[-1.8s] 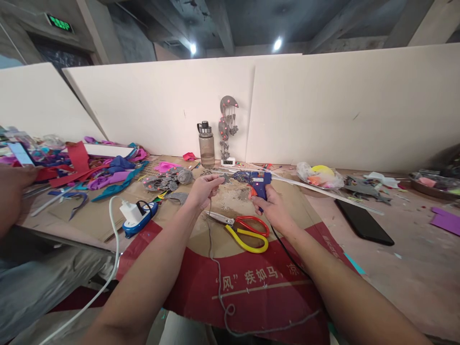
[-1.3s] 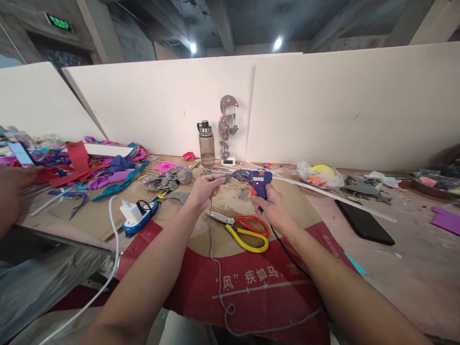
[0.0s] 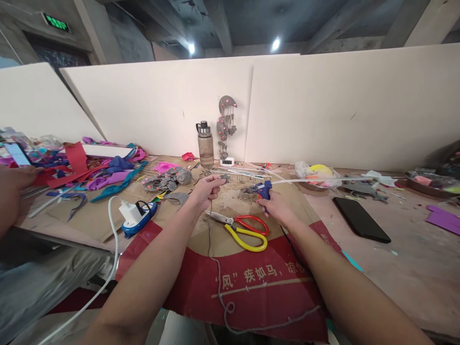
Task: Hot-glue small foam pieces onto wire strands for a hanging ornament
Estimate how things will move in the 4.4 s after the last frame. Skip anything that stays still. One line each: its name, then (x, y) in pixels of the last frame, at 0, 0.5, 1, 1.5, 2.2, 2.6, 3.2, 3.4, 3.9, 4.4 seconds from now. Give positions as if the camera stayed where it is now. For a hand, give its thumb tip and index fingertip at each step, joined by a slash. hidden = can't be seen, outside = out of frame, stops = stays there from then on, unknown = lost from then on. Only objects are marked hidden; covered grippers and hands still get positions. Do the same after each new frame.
blue hot glue gun: (262, 189) (259, 194) (266, 195) (276, 196) stops
small gray and teal foam piece: (225, 178) (232, 181) (245, 189) (239, 186) (247, 194) (247, 207) stops
left hand: (227, 181)/(219, 183) (235, 184)/(227, 188) (245, 192)/(238, 195) (242, 187)/(232, 191) (241, 194)/(236, 196) unknown
right hand: (256, 200)/(263, 198) (259, 189)/(260, 193) (248, 189)/(250, 194) (267, 189)/(265, 189) (250, 195)/(253, 201) (253, 194)/(255, 194) (245, 194)/(248, 193) (246, 196)/(248, 192) (246, 191)/(245, 192) (249, 193)/(246, 194)

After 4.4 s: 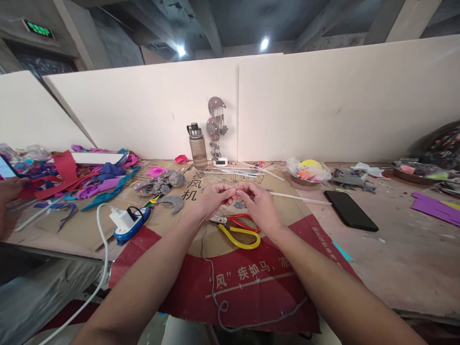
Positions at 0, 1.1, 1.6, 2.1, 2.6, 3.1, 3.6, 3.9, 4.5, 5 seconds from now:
right hand: (239, 192)/(237, 193) (243, 193)/(241, 198) (237, 196)/(235, 197) (240, 198)/(240, 202) (238, 194)/(236, 196) (240, 194)/(241, 199) (235, 194)/(239, 197) (239, 194)/(237, 196) (243, 191)/(244, 195) (237, 195)/(238, 194)

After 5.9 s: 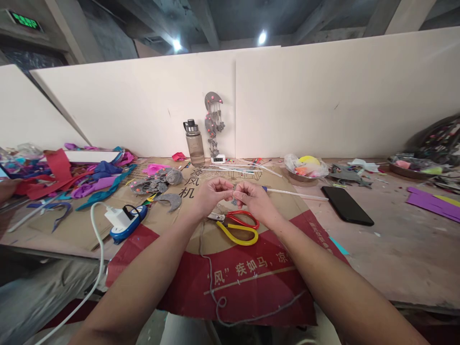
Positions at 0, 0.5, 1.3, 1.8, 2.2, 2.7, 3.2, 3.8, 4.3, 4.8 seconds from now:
right hand: (234, 193)/(238, 198) (236, 188)/(234, 192) (235, 191)/(238, 198) (237, 188)/(235, 190) (235, 193)/(237, 196) (236, 191)/(236, 197) (236, 191)/(234, 192) (232, 191)/(238, 195) (236, 187)/(234, 189) (239, 193)/(240, 196)

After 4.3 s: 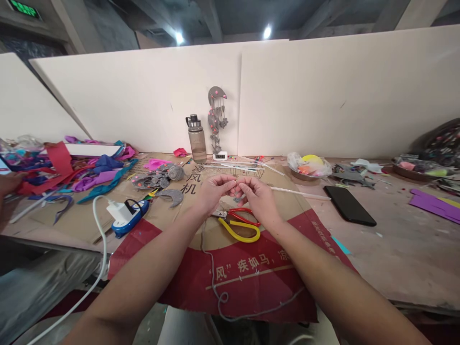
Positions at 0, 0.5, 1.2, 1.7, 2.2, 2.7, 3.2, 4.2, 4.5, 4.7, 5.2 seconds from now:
small gray and teal foam piece: (238, 199) (238, 199) (238, 199) (238, 199) (238, 199) (238, 199) (235, 194) (230, 183) (214, 172) (215, 173) (222, 175)
left hand: (238, 183)/(237, 183) (240, 189)/(236, 184) (238, 189)/(238, 189) (238, 185)/(237, 192) (237, 189)/(236, 196) (232, 186)/(235, 188) (240, 199)/(241, 197) (230, 183)/(230, 184) (216, 172)/(215, 173) (216, 173)/(215, 173) (224, 176)/(221, 177)
right hand: (240, 183)/(237, 186) (242, 190)/(243, 193) (244, 192)/(244, 194) (244, 182)/(242, 185) (241, 190)/(240, 193) (249, 187)/(248, 188) (252, 182)/(250, 184) (243, 192)/(242, 193) (234, 206)/(234, 204) (236, 204)/(234, 206) (235, 193)/(233, 190)

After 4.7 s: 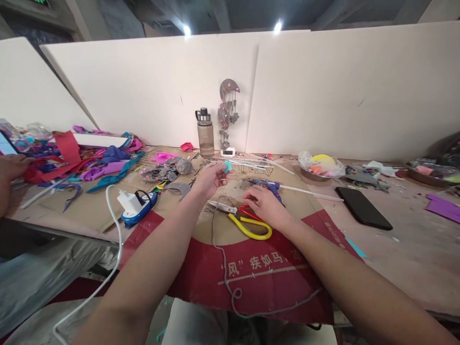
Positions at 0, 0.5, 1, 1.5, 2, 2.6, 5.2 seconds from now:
blue hot glue gun: (271, 188) (271, 188) (271, 188) (271, 188) (271, 188) hidden (264, 170)
small gray and teal foam piece: (228, 167) (236, 169) (228, 166) (216, 158) (236, 171) (251, 181) (232, 168)
gray yarn strand: (232, 293) (232, 293) (232, 293) (230, 301) (230, 304) (235, 287) (224, 291)
left hand: (228, 167)/(227, 168) (237, 171)/(233, 172) (229, 166)/(226, 167) (217, 158)/(215, 159) (238, 170)/(234, 172) (255, 184)/(251, 181) (237, 170)/(231, 173)
right hand: (247, 200)/(244, 202) (246, 189)/(244, 186) (234, 197)/(230, 203) (232, 177)/(232, 180) (254, 173)/(256, 177) (257, 181)/(256, 183) (257, 181)/(257, 169)

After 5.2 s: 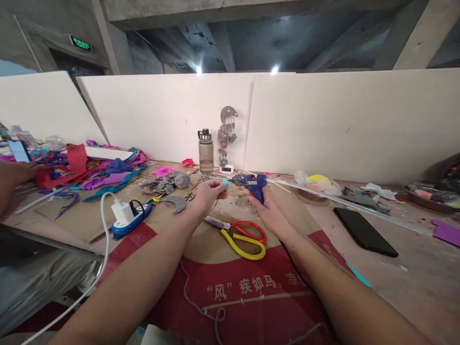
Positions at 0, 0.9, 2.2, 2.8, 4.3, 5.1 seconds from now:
blue hot glue gun: (256, 185) (255, 186) (263, 190) (272, 204) hidden hidden
small gray and teal foam piece: (226, 182) (225, 182) (234, 185) (240, 190) (243, 195) (243, 195)
left hand: (231, 184)/(226, 187) (232, 184)/(226, 186) (237, 188)/(232, 191) (240, 192)/(239, 191) (248, 194)/(244, 197) (249, 195)/(244, 197)
right hand: (251, 196)/(252, 184) (251, 198)/(251, 185) (257, 196)/(257, 201) (238, 192)/(244, 193) (251, 191)/(251, 193) (249, 193)/(250, 196)

